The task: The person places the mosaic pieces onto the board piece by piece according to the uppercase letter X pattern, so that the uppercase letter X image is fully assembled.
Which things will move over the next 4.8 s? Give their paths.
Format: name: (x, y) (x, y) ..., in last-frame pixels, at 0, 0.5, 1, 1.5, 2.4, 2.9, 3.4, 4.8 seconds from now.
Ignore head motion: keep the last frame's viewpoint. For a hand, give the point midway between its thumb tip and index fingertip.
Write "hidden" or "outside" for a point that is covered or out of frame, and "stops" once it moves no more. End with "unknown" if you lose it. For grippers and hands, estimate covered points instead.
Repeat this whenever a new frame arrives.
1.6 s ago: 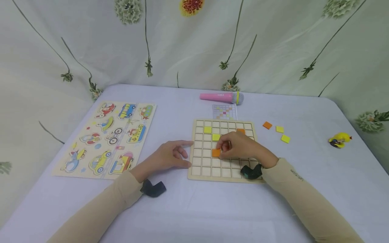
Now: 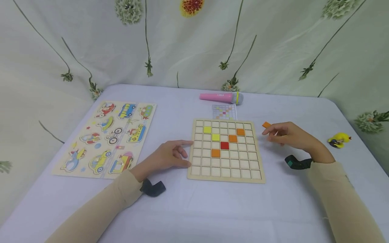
yellow square mosaic tile: (286, 139) (286, 139) (285, 140) (278, 139) (255, 140) (247, 145) (239, 152) (235, 154)
right hand: (257, 137) (277, 134) (278, 139) (272, 141) (250, 141) (241, 146) (233, 153) (235, 146)

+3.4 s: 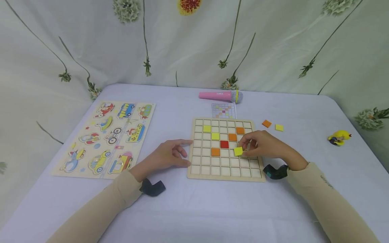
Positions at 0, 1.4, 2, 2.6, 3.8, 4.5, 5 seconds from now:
orange square mosaic tile: (266, 124) (266, 124) (266, 124) (267, 123) (266, 127) (265, 128) (256, 126)
right hand: (233, 152) (235, 145) (254, 123) (261, 122) (261, 129) (260, 129) (250, 128)

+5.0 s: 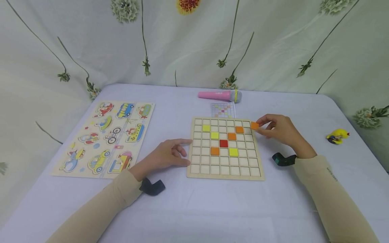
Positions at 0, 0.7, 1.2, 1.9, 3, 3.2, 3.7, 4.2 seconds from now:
orange square mosaic tile: (255, 126) (236, 138) (223, 149) (209, 159) (205, 159) stops
right hand: (248, 128) (230, 140) (219, 150) (204, 161) (207, 154) (216, 148) (241, 131) (265, 118)

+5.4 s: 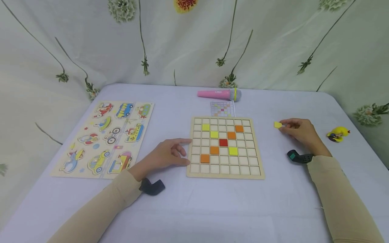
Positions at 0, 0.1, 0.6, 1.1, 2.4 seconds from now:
yellow square mosaic tile: (278, 125) (278, 125) (271, 126) (259, 134) hidden
right hand: (273, 126) (272, 127) (265, 128) (254, 136) unknown

